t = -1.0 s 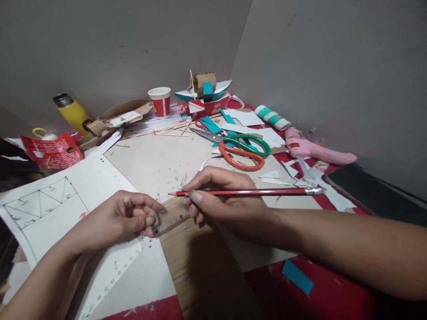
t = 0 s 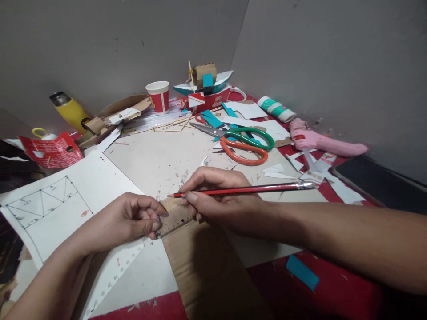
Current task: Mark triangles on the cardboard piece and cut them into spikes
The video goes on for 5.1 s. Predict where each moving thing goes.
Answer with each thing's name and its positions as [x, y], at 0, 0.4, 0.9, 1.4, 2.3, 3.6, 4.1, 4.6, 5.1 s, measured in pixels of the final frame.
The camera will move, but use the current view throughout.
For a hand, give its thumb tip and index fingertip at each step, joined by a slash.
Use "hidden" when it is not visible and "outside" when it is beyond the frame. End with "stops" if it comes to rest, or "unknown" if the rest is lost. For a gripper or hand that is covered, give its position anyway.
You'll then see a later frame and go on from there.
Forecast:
clear plastic ruler: [193, 208] [193, 208] [193, 210] [196, 210] [203, 200] [198, 198] stops
red and black pencil: [242, 190] [242, 193] [242, 197] [245, 203] [230, 220] [229, 221] [228, 217] [226, 217] [257, 178]
left hand: [166, 226]/[166, 224] [167, 224]/[164, 232] [167, 222]/[165, 229] [168, 224]/[165, 230] [167, 224]/[159, 229] [167, 223]/[158, 224] stops
right hand: [190, 197]/[185, 198] [190, 198]/[185, 203] [191, 202]/[183, 208] [188, 209]/[186, 215] [194, 231]/[196, 239] [194, 232]/[192, 241] [194, 230]/[190, 238] [194, 229]/[191, 237] [196, 203]/[192, 205]

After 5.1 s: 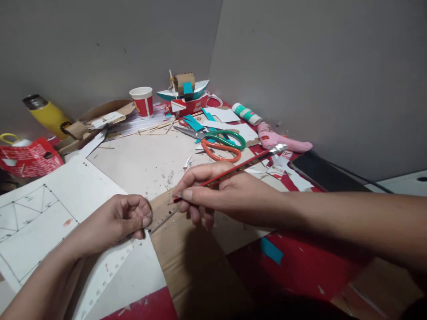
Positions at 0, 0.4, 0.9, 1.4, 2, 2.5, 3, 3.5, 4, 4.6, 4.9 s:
clear plastic ruler: [183, 197] [187, 191] [210, 189] [216, 190] [216, 191] [216, 191] [218, 189] [221, 184] [219, 187] [219, 187] [213, 181]
red and black pencil: [228, 173] [243, 180] [266, 166] [266, 165] [268, 168] [263, 171] [263, 171] [257, 187] [244, 218] [243, 232] [243, 233]
left hand: [157, 220]/[146, 224] [159, 214]/[152, 220] [184, 202]/[175, 208] [187, 204]/[181, 206] [184, 202]/[184, 204] [184, 201]/[184, 205] [185, 200]/[187, 202] [185, 202]/[189, 203] [186, 201]/[192, 205] [186, 200]/[190, 206] [184, 195]/[183, 202]
right hand: [180, 199]/[177, 201] [200, 190]/[200, 190] [221, 170]/[221, 184] [218, 170]/[221, 183] [219, 174]/[221, 183] [213, 179]/[218, 185] [212, 180]/[218, 185] [211, 203]/[213, 207] [201, 221]/[210, 229] [207, 230]/[223, 233] [206, 229]/[217, 233]

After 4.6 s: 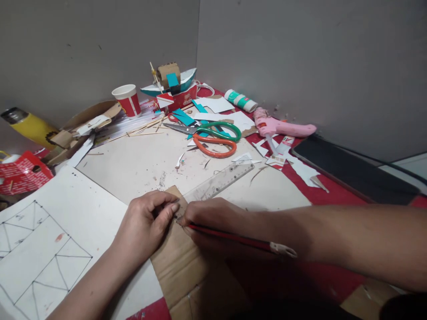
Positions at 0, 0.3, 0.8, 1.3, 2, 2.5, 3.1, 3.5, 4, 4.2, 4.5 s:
clear plastic ruler: [211, 188] [204, 182] [204, 182] [204, 183] [186, 165] [216, 157] [177, 233] [130, 210] [131, 236] [133, 238] [149, 238]
red and black pencil: [237, 238] [237, 238] [238, 234] [240, 234] [271, 214] [258, 191] [269, 250] [272, 200] [259, 197] [260, 197] [255, 198]
left hand: [177, 205]/[182, 211] [175, 200]/[175, 207] [174, 201]/[175, 209] [174, 200]/[174, 209] [161, 190]/[159, 190] [179, 213]/[178, 221] [184, 228]/[183, 235] [111, 172]/[110, 189] [144, 190]/[139, 211] [149, 192]/[141, 217] [159, 196]/[150, 216]
right hand: [199, 237]/[214, 241] [199, 235]/[209, 241] [192, 236]/[200, 240] [193, 236]/[204, 239] [194, 210]/[191, 220] [192, 178]/[194, 184] [204, 273]/[219, 277] [196, 181]/[200, 196] [200, 168]/[194, 184] [199, 169]/[194, 184] [195, 174]/[194, 186]

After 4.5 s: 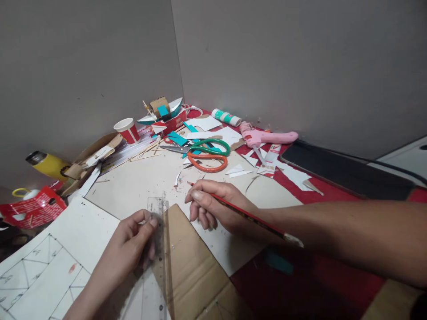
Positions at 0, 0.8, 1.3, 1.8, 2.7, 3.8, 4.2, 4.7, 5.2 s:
clear plastic ruler: [155, 260] [151, 203] [152, 205] [183, 217] [151, 257] [179, 264] [176, 263] [174, 260] [173, 258]
red and black pencil: [243, 212] [244, 202] [253, 203] [250, 198] [246, 192] [232, 220] [214, 239] stops
left hand: [161, 217]/[155, 237] [127, 204]/[123, 203] [146, 225]/[156, 205] [151, 242]/[160, 226] [156, 232]/[155, 209] [177, 237]/[171, 201] [172, 244]/[170, 202] unknown
right hand: [188, 195]/[190, 205] [188, 191]/[186, 189] [190, 190]/[189, 188] unknown

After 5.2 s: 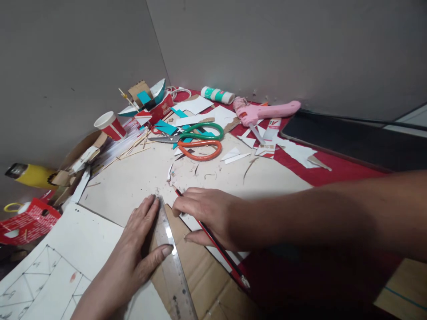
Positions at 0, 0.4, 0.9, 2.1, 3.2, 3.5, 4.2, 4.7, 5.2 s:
red and black pencil: [210, 236] [210, 234] [209, 232] [211, 224] [222, 193] [222, 193] [217, 199] [214, 201] [208, 199]
right hand: [188, 239]/[179, 221] [189, 236]/[178, 222] [189, 235]/[178, 220] [185, 210]/[179, 209] [177, 194]/[171, 205] [178, 196]/[170, 200] [183, 206]/[174, 208] [183, 208]/[177, 210] [181, 205]/[179, 211]

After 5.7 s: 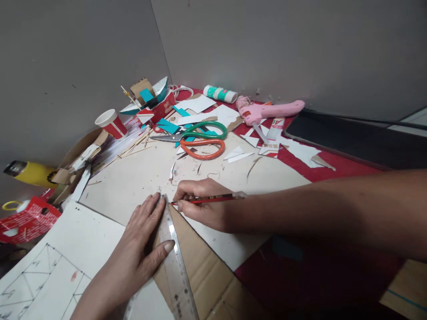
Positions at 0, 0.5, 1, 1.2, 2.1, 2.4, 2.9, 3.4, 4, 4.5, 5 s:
clear plastic ruler: [172, 258] [172, 257] hidden hidden hidden hidden hidden hidden hidden [168, 265] [165, 273]
red and black pencil: [208, 199] [207, 202] [211, 208] [214, 212] [216, 225] [214, 222] [209, 205] [208, 199] [207, 198] [219, 185] [218, 188]
right hand: [182, 205]/[179, 210] [183, 207]/[180, 212] [185, 214]/[186, 220] [185, 218]/[189, 223] [191, 243]/[189, 247] [190, 240]/[190, 244] [187, 221]/[191, 224] [184, 210]/[186, 216] [180, 204]/[180, 210] [185, 196]/[181, 198] [181, 192]/[172, 194]

